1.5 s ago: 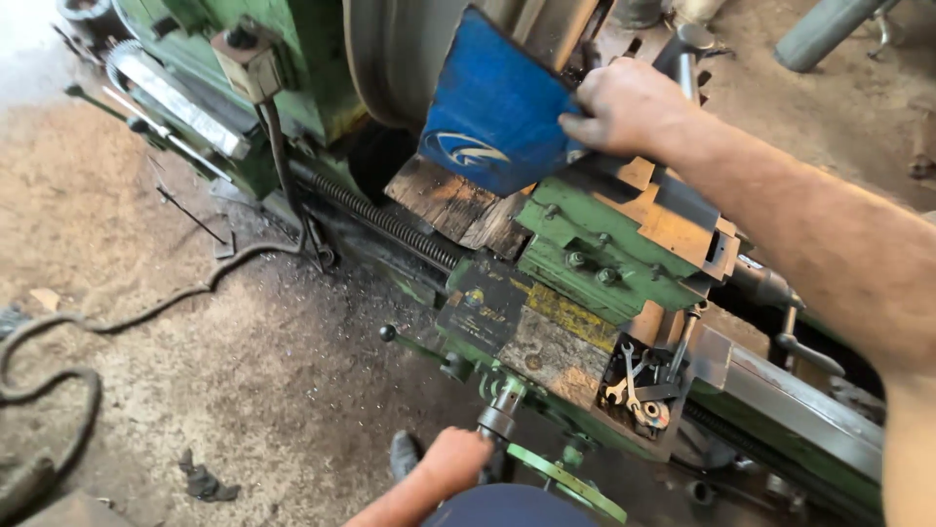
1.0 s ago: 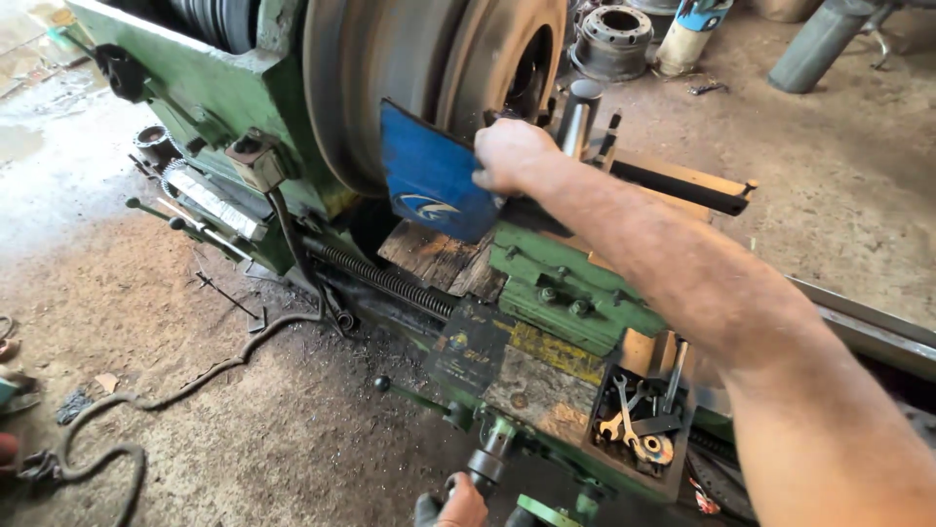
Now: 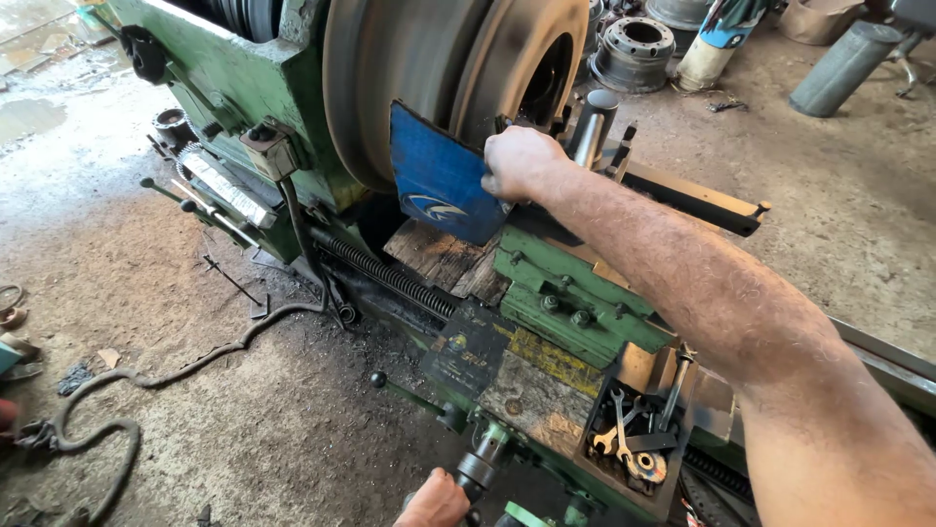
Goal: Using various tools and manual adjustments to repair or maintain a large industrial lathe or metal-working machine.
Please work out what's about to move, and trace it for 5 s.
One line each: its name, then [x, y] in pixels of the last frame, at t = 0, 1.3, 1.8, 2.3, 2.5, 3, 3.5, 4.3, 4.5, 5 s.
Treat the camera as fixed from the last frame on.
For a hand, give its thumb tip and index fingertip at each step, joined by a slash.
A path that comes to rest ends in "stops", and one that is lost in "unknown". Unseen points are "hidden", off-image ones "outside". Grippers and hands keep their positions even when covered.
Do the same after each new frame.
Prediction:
blue plastic sheet with logo: [442, 179] [433, 175] [432, 174] [425, 172] [417, 179] [415, 185] [414, 189] [410, 196] stops
right hand: [493, 185]/[505, 179] [494, 183]/[518, 176] [490, 185]/[514, 178] [477, 193]/[506, 190] [466, 203]/[497, 209] [463, 213]/[493, 220] [460, 218]/[489, 223] [452, 223]/[479, 228] stops

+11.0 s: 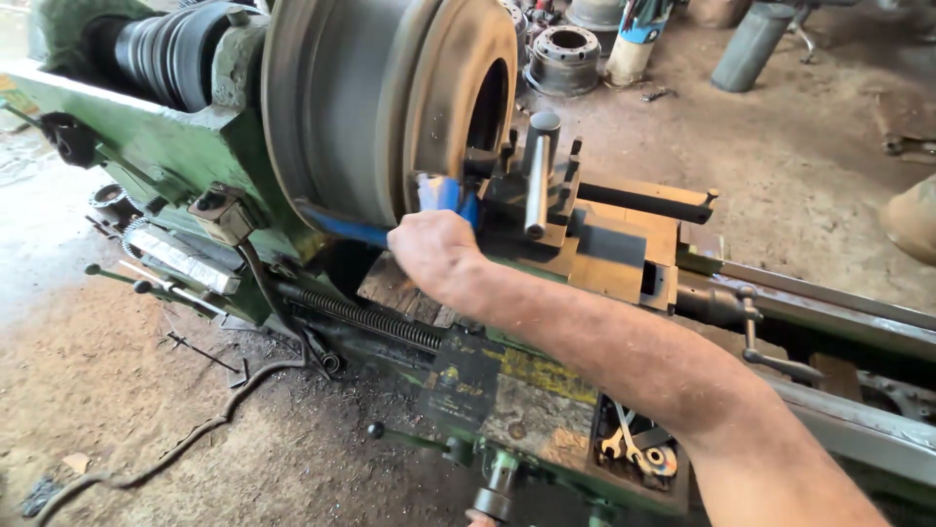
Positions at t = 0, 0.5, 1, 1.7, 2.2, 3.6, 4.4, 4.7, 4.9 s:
blue plastic sheet with logo: [388, 224] [275, 330] [256, 306] [235, 281] [371, 211] [383, 206] stops
right hand: [423, 253]/[421, 253] [390, 414]/[387, 405] unknown

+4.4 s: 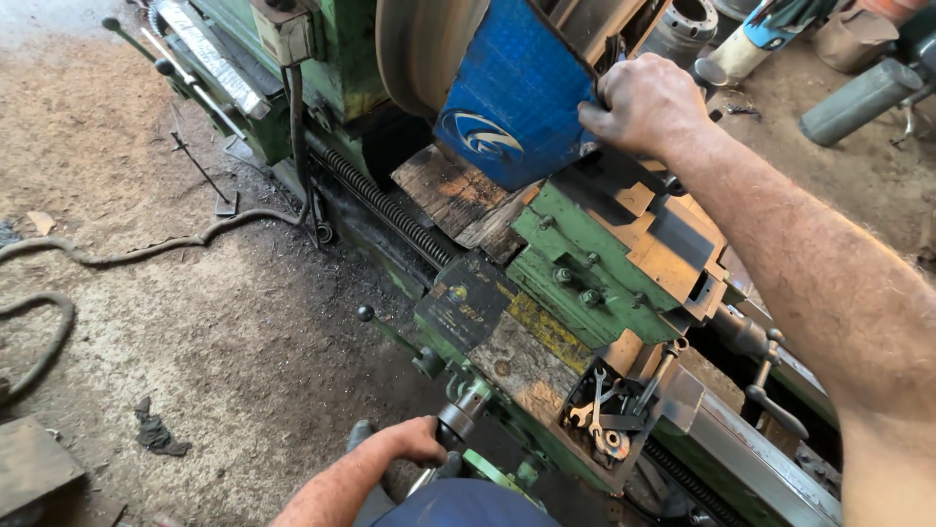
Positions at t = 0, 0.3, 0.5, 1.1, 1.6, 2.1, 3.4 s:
left hand: [443, 459]/[436, 444] [439, 460]/[434, 447] [441, 462]/[438, 450] [442, 462]/[444, 454] [440, 456]/[444, 445] [433, 454]/[444, 448] [441, 477]/[443, 468]

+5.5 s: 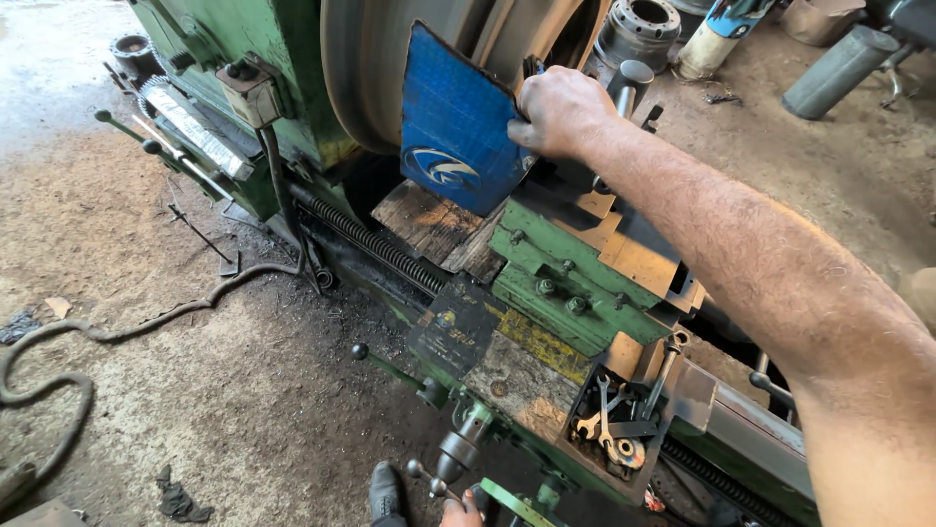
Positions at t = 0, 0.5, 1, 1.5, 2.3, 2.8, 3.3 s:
blue plastic sheet with logo: [461, 124] [460, 125] [443, 123] [447, 131] [435, 137] [431, 132] [434, 126]
right hand: [515, 130]/[539, 123] [516, 130]/[539, 124] [509, 137]/[533, 124] [493, 134]/[514, 128] [483, 147]/[503, 140] [477, 141]/[499, 137] [478, 135]/[498, 128]

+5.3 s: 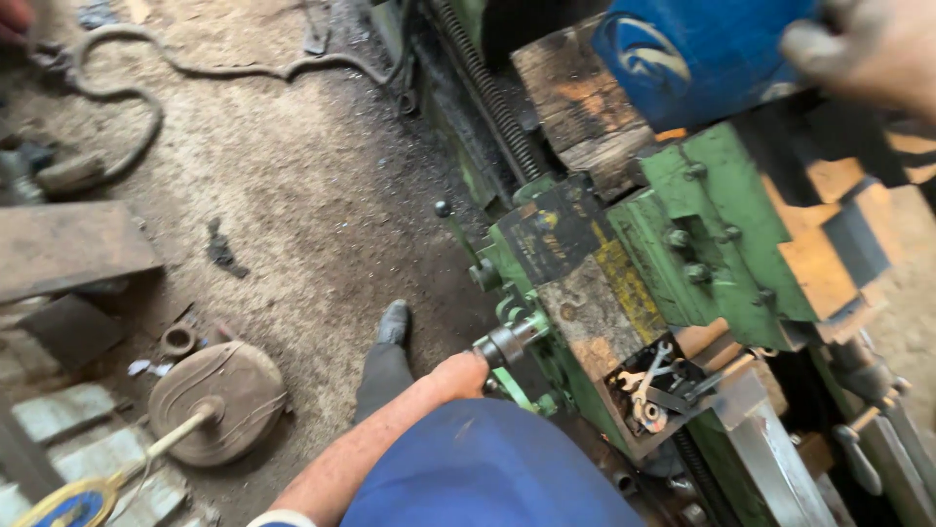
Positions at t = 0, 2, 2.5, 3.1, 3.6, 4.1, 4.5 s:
metal cross-slide crank handle: [471, 366] [501, 378] stops
left hand: [482, 394]/[474, 363] [487, 402]/[497, 386] [491, 397]/[503, 386] [483, 394]/[500, 379] [494, 386]/[491, 369] [491, 382]/[483, 380] [492, 380]/[484, 380]

